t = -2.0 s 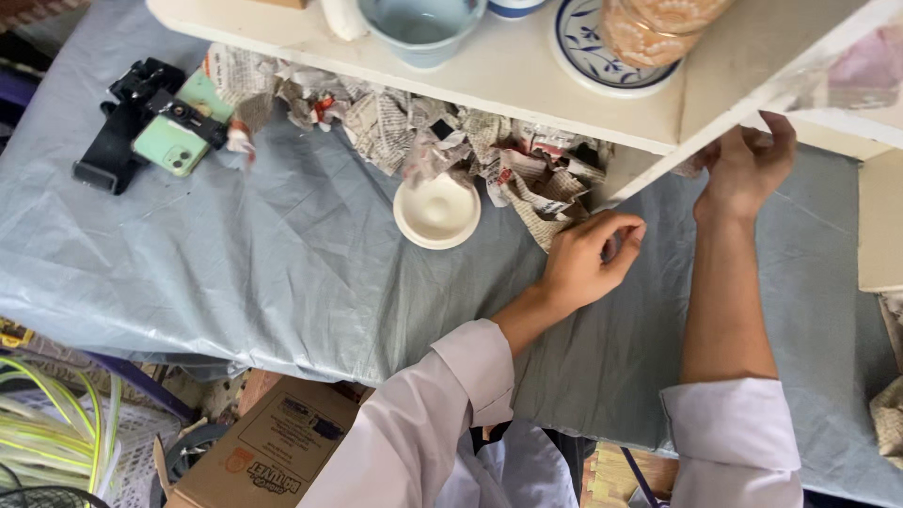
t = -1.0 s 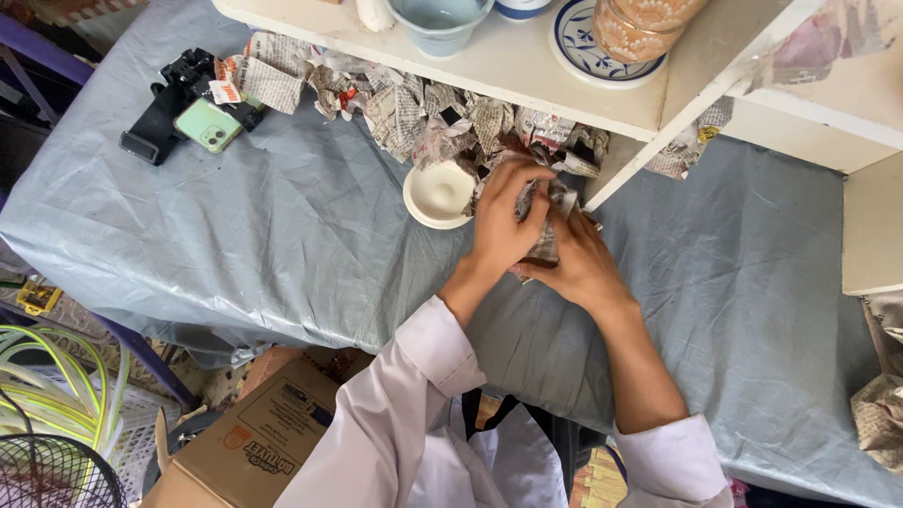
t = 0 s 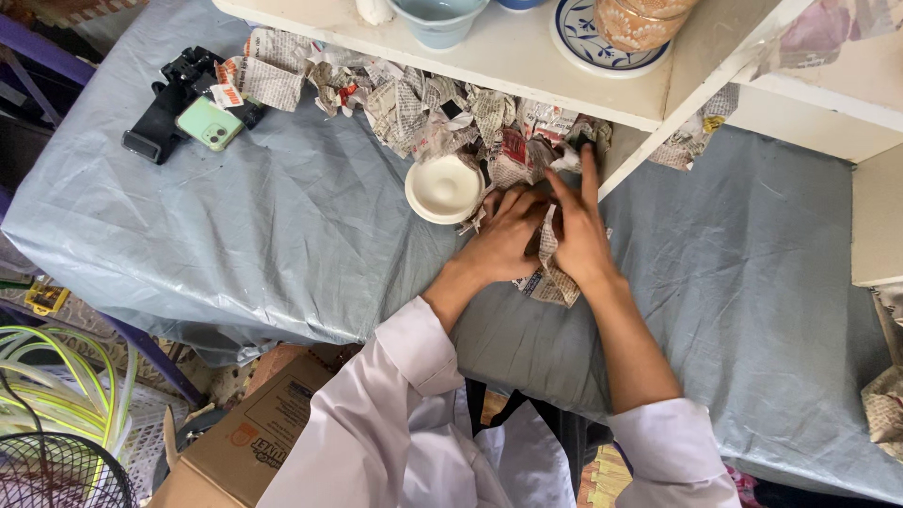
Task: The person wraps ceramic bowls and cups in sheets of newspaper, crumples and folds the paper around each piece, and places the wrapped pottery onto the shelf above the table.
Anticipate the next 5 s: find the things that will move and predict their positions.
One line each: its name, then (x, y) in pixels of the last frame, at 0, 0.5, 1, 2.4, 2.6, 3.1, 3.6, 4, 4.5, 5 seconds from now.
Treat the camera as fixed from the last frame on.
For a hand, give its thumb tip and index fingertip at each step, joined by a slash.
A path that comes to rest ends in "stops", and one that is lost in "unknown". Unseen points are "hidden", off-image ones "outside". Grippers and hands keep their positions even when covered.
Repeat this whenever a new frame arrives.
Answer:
newspaper sheet with photo and red headline: (553, 226) (606, 171) (624, 168) (725, 203) (600, 221) (556, 300) (545, 284) (559, 277) (550, 282) (545, 279)
newspaper sheet with dense text: (543, 279) (543, 230) (559, 242) (524, 336) (533, 344) (535, 377) (543, 399) stops
left hand: (534, 255)/(550, 208) (561, 243)/(542, 161) (569, 271)/(563, 214) (537, 351)/(523, 332) (545, 347)/(552, 313) (507, 326)/(496, 298) (471, 300)/(485, 259) (508, 287)/(482, 251) (498, 306)/(515, 278) (541, 320)/(543, 271)
right hand: (569, 221)/(553, 171) (607, 201)/(657, 173) (643, 190)/(676, 171) (665, 236)/(673, 230) (564, 296)/(555, 277) (537, 347)/(524, 324) (531, 340)/(531, 321) (531, 332)/(550, 333) (570, 320)/(575, 294) (553, 325)/(560, 281)

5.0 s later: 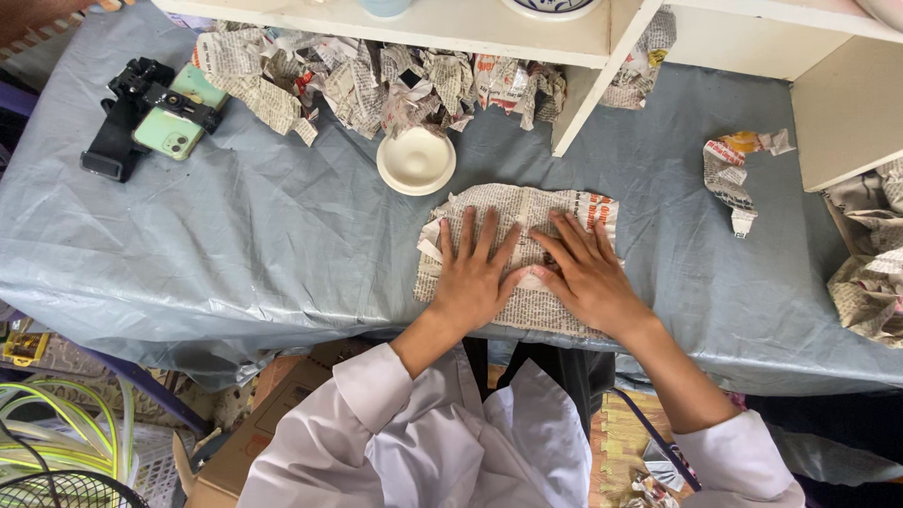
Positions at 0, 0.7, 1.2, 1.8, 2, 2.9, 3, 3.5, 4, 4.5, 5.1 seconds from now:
newspaper sheet with photo and red headline: (522, 233) (521, 234) (529, 231) (542, 231) (542, 228) (532, 242) stops
newspaper scrap with orange and yellow print: (734, 169) (734, 169) (734, 169) (734, 169) (734, 169) (742, 149) (743, 146) (619, 158) (496, 172) (499, 124) (466, 117)
long torn newspaper piece: (257, 85) (257, 85) (257, 85) (225, 77) (211, 101) (260, 118) stops
left hand: (525, 271)/(519, 224) (529, 277)/(535, 235) (530, 276)/(529, 233) (539, 295)/(538, 243) (540, 288)/(538, 234) (534, 282)/(536, 239) (533, 280)/(536, 238) (531, 279)/(536, 236) (532, 278)/(535, 235) (534, 279)/(535, 233) (535, 280)/(517, 220)
right hand: (536, 272)/(536, 230) (539, 253)/(552, 205) (440, 160)/(451, 122) (251, 145)/(248, 95) (249, 182)/(240, 138) (691, 172)/(731, 148) (710, 169)/(721, 153) (605, 207)/(605, 190) (532, 167)/(522, 153) (497, 157)/(498, 136) (469, 130)/(470, 121)

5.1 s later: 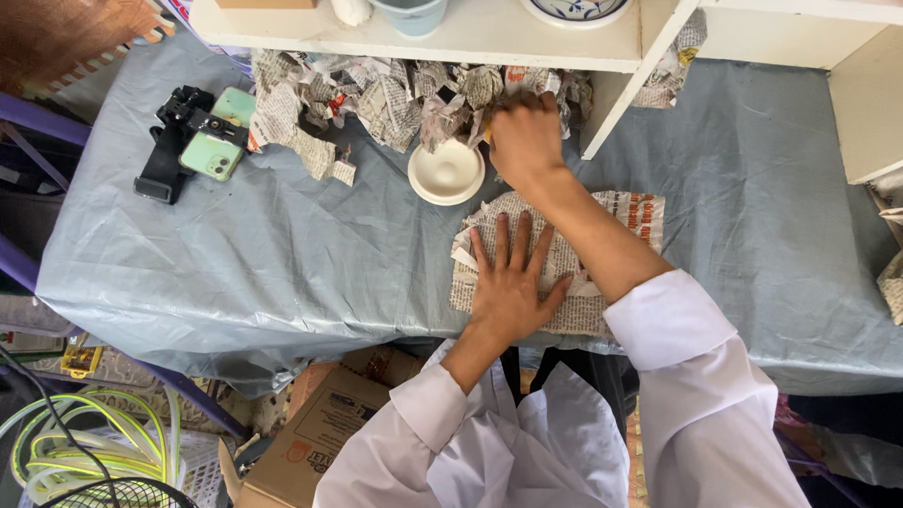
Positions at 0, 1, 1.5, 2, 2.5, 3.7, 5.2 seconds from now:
newspaper scrap with orange and yellow print: (494, 124) (521, 129) stops
light blue floral bowl: (413, 14) outside (455, 7) (577, 250) (557, 131) (411, 29) (411, 29)
cream ceramic dish with brown ribbed pattern: (446, 169) (446, 169) (446, 169) (446, 169) (446, 169) (443, 173) (550, 273)
left hand: (566, 283)/(545, 222) (570, 282)/(547, 220) (570, 284)/(534, 220) (569, 297)/(510, 218) (573, 293)/(515, 212) (580, 298)/(528, 225) (572, 327)/(527, 226)
right hand: (494, 135)/(494, 126) (428, 20)/outside (492, 88)/(497, 60) (593, 293)/(597, 272) (568, 191)/(582, 164) (457, 209)/(446, 189) (596, 272)/(606, 264)

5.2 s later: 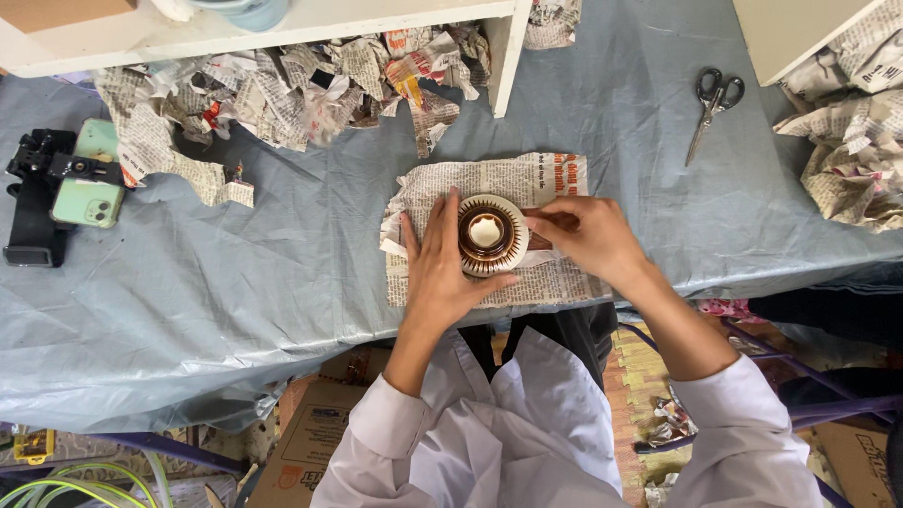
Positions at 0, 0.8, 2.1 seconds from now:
newspaper sheet with photo and red headline: (494, 209) (498, 206) (458, 207)
newspaper sheet with dense text: (529, 285) (529, 285) (482, 278)
left hand: (520, 283)/(450, 191) (525, 279)/(464, 192) (433, 242)/(430, 244)
right hand: (532, 223)/(541, 211) (562, 218)/(573, 214) (494, 317)/(487, 227)

